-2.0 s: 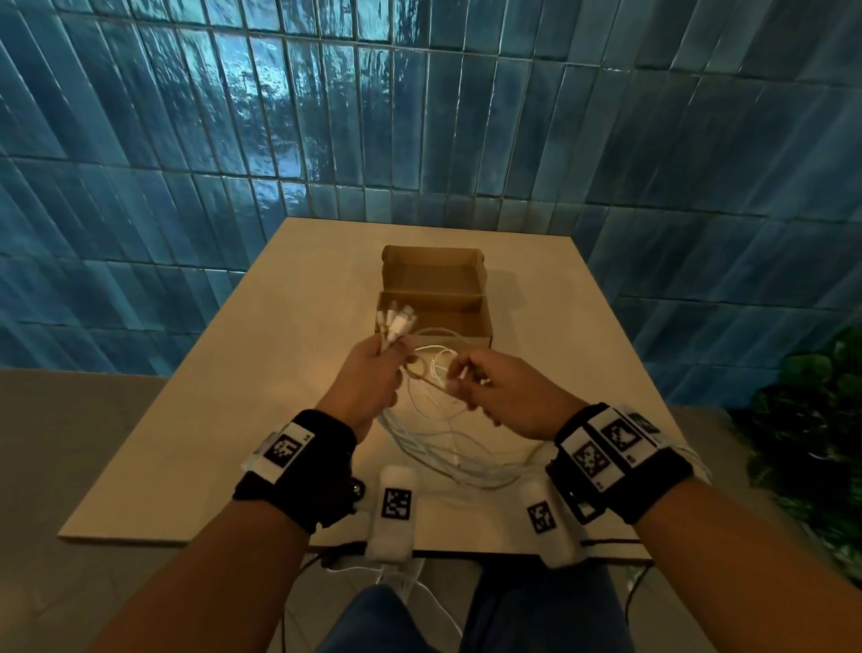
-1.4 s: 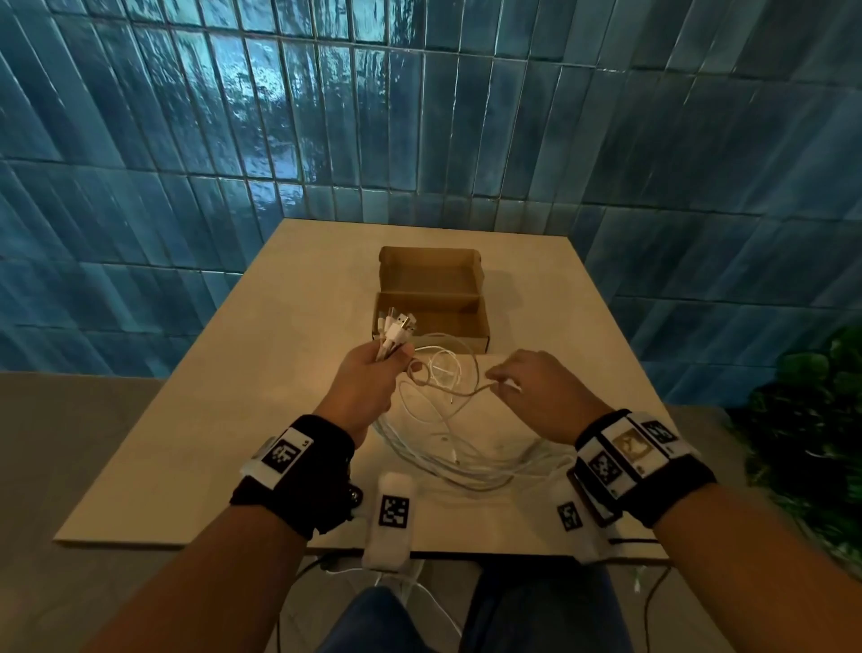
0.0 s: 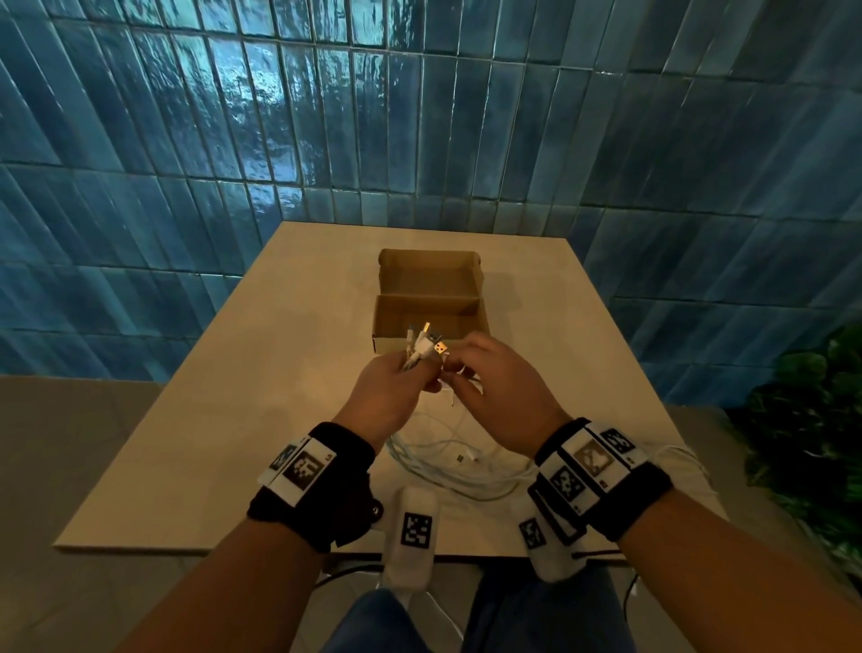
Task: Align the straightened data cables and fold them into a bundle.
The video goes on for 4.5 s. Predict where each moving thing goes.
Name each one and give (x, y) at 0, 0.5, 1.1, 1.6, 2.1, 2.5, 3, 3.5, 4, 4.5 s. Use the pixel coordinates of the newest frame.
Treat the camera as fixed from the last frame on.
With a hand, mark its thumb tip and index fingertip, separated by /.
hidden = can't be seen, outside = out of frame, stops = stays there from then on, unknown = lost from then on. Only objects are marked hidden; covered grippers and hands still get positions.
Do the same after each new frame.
left hand: (434, 346)/(439, 375) (421, 339)/(419, 370) (386, 335)/(392, 357) (391, 333)/(395, 354) (417, 336)/(424, 360) (422, 346)/(428, 366) (388, 341)/(395, 358) (386, 330)/(394, 348) (403, 332)/(409, 353) (402, 330)/(409, 350)
right hand: (444, 372)/(439, 367) (452, 384)/(449, 384) (548, 410)/(535, 404) (542, 396)/(542, 396) (464, 400)/(465, 380) (462, 406)/(470, 395) (571, 361)/(566, 361) (612, 425)/(620, 422) (540, 412)/(532, 397) (471, 419)/(460, 393)

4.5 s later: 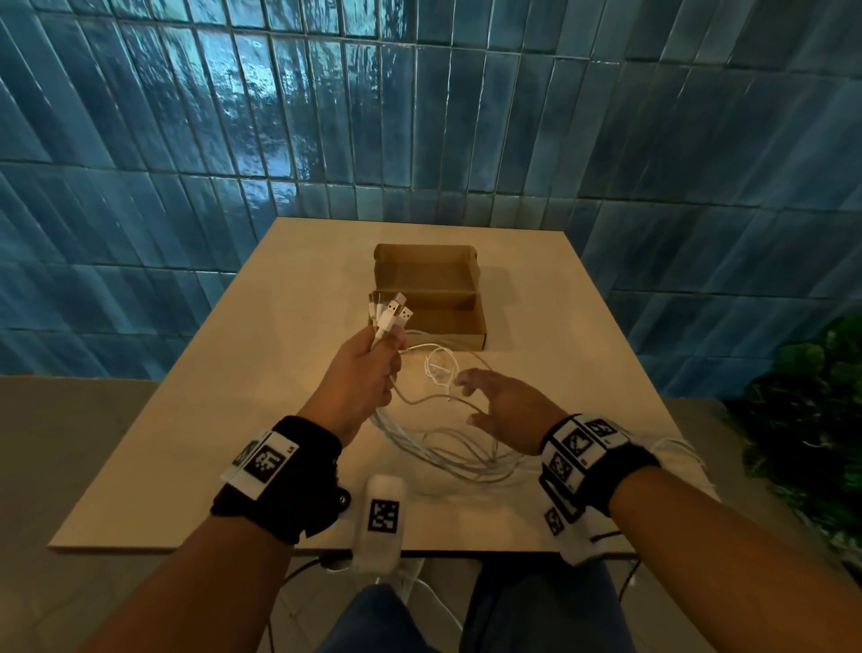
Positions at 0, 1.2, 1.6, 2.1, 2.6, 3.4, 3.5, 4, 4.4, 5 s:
bunch of white data cables: (426, 439) (431, 444) (425, 440) (426, 433) (430, 419) (426, 423) (426, 424) (407, 427) (420, 435) (447, 435)
left hand: (395, 325)/(402, 346) (392, 343)/(386, 359) (413, 332)/(413, 355) (400, 325)/(409, 333) (358, 314)/(365, 328) (362, 322)/(363, 340) (346, 318)/(348, 334) (293, 307)/(291, 335) (362, 309)/(341, 321) (449, 341)/(441, 353)
right hand: (467, 415)/(456, 388) (535, 342)/(526, 344) (468, 335)/(459, 334) (437, 368)/(430, 370) (533, 370)/(528, 392) (531, 373)/(525, 383) (557, 379)/(553, 389) (622, 363)/(601, 369) (562, 351)/(561, 347) (513, 352)/(514, 351)

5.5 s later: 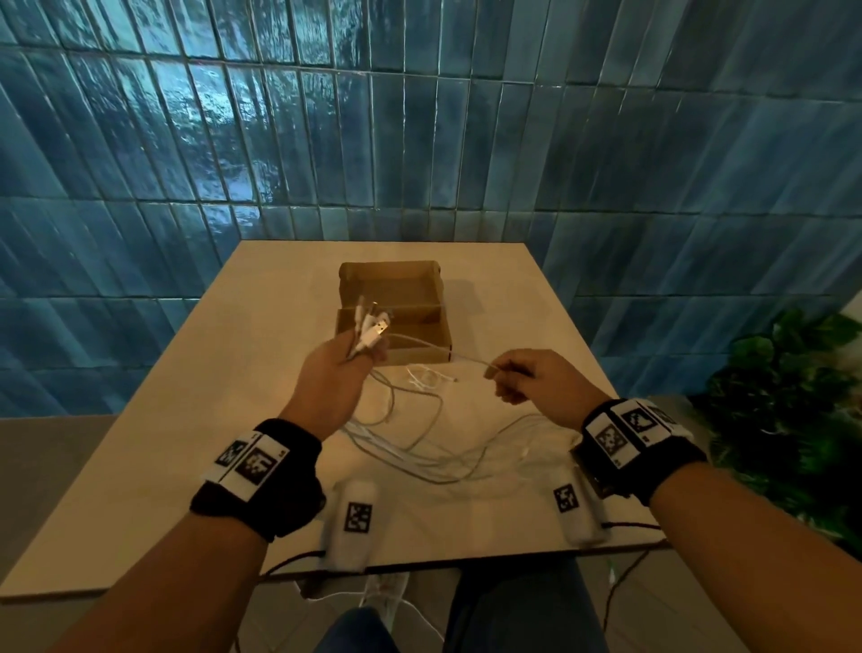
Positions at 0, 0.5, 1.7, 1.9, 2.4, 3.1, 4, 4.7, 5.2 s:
bunch of white data cables: (411, 447) (412, 450) (393, 436) (404, 446) (412, 446) (411, 452) (397, 437) (381, 439) (389, 449)
thin white tangled cable: (423, 377) (423, 377) (423, 377) (423, 377) (423, 377) (423, 377) (423, 377) (399, 367) (383, 350)
left hand: (375, 344)/(384, 353) (338, 330)/(338, 352) (329, 312)/(338, 322) (339, 317)/(350, 324) (342, 319)/(345, 334) (337, 322)/(346, 330) (313, 316)/(310, 349) (341, 341)/(334, 374) (346, 362)/(356, 383)
right hand: (498, 375)/(487, 379) (600, 378)/(586, 382) (485, 372)/(483, 375) (512, 372)/(512, 376) (561, 358)/(557, 349) (552, 412)/(541, 411) (502, 413)/(498, 402) (411, 407)/(417, 394) (396, 397)/(401, 395)

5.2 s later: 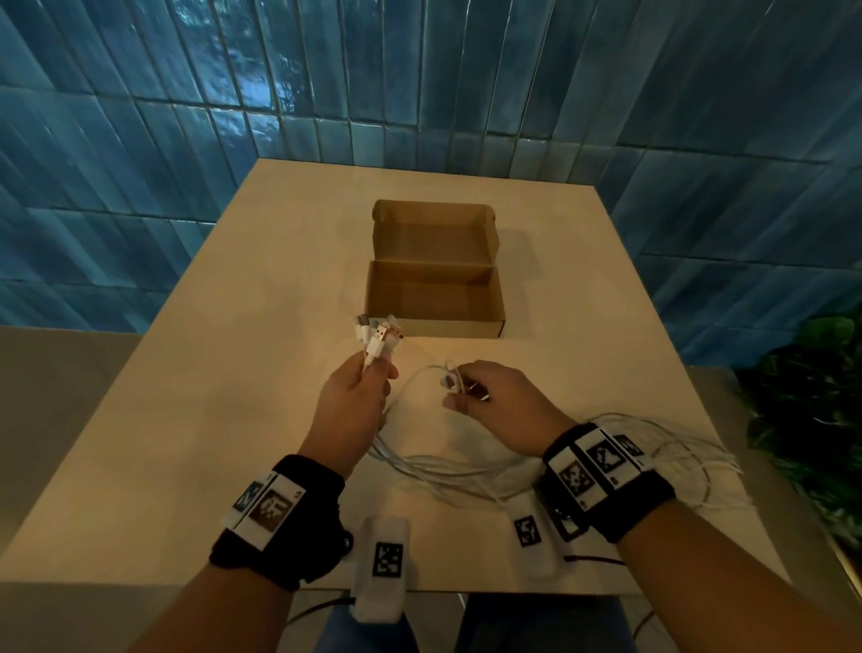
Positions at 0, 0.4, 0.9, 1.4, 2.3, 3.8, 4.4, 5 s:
bunch of white data cables: (431, 466) (444, 499) (455, 520) (452, 514) (458, 528) (461, 535) (461, 524) (464, 527)
thin white tangled cable: (448, 382) (452, 431) (503, 456) (521, 449) (489, 451) (504, 461) (486, 458) (499, 467)
left hand: (382, 349)/(393, 378) (440, 394)/(421, 411) (411, 405)/(419, 416) (394, 393)/(403, 397) (455, 422)/(442, 432) (481, 426)/(474, 419) (461, 417)/(443, 430) (479, 421)/(474, 416)
right hand: (442, 397)/(446, 390) (453, 417)/(443, 416) (512, 401)/(496, 420) (534, 387)/(519, 405) (480, 430)/(480, 426) (503, 400)/(484, 398) (482, 427)/(488, 407) (483, 411)/(475, 405)

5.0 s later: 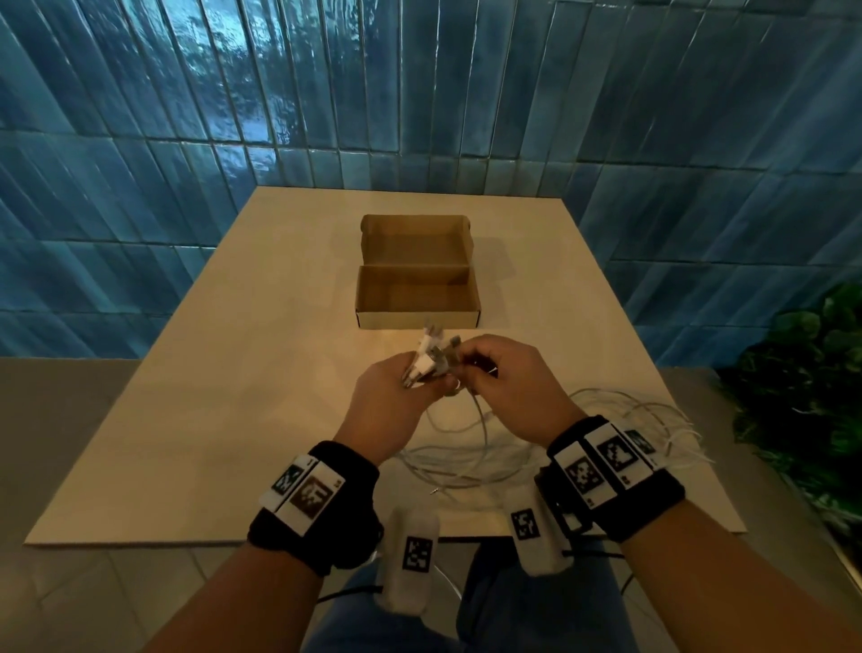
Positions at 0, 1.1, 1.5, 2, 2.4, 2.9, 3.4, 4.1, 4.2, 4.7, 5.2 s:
bunch of white data cables: (442, 463) (434, 458) (431, 453) (427, 448) (435, 454) (431, 455) (428, 450) (419, 443) (416, 436) (426, 447) (426, 446)
thin white tangled cable: (459, 386) (434, 388) (429, 382) (434, 370) (432, 373) (435, 370) (434, 368) (429, 359) (432, 360) (427, 374) (430, 365)
left hand: (451, 375)/(448, 371) (399, 352)/(411, 364) (380, 347)/(397, 359) (369, 335)/(383, 347) (394, 339)/(405, 350) (424, 358)/(418, 365) (391, 349)/(394, 352) (352, 333)/(359, 333) (338, 330)/(347, 329) (397, 336)/(392, 341) (420, 348)/(419, 343)
right hand: (454, 366)/(447, 361) (463, 374)/(483, 412) (497, 366)/(507, 403) (553, 356)/(546, 345) (460, 367)/(442, 353) (436, 361)/(432, 362) (436, 378)/(449, 397) (509, 384)/(523, 403) (525, 378)/(537, 404) (475, 361)/(470, 347) (431, 348)/(432, 348)

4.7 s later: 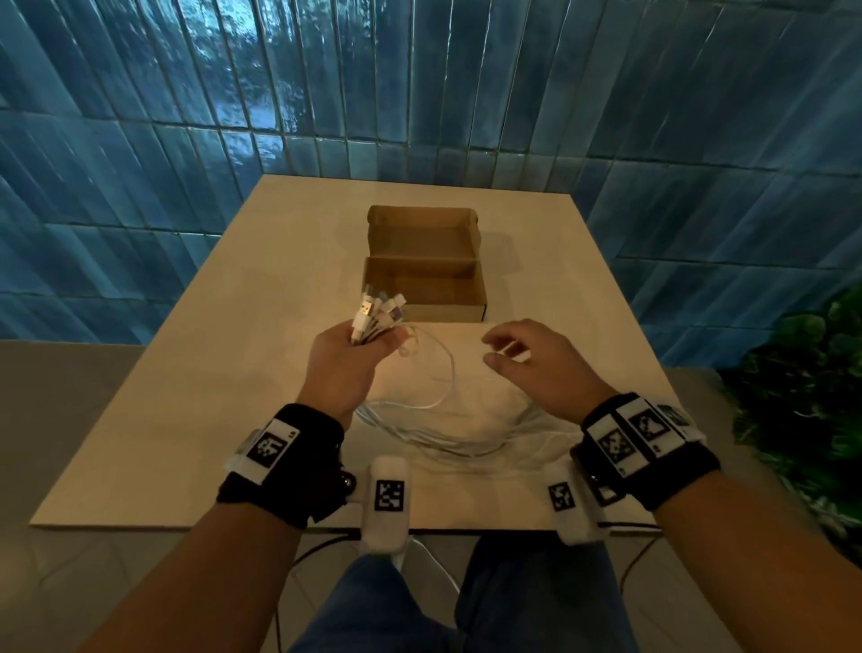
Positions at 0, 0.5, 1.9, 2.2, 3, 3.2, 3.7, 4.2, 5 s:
bunch of white data cables: (431, 439) (432, 438) (430, 439) (431, 440) (431, 442) (424, 436) (424, 427) (423, 422) (431, 425)
thin white tangled cable: (434, 366) (438, 358) (439, 364) (446, 359) (442, 369) (440, 370) (437, 361) (432, 346) (429, 347)
left hand: (405, 328)/(400, 333) (428, 340)/(427, 336) (426, 344)/(424, 342) (422, 336)/(421, 341) (406, 324)/(414, 339) (387, 322)/(396, 336) (376, 308)/(386, 320) (372, 300)/(387, 308) (405, 307)/(420, 314)
right hand: (482, 355)/(477, 341) (439, 340)/(439, 341) (441, 350)/(447, 362) (456, 335)/(472, 374) (458, 337)/(469, 380) (487, 325)/(495, 384) (506, 376)/(544, 406) (533, 426)/(531, 365) (436, 348)/(433, 346)

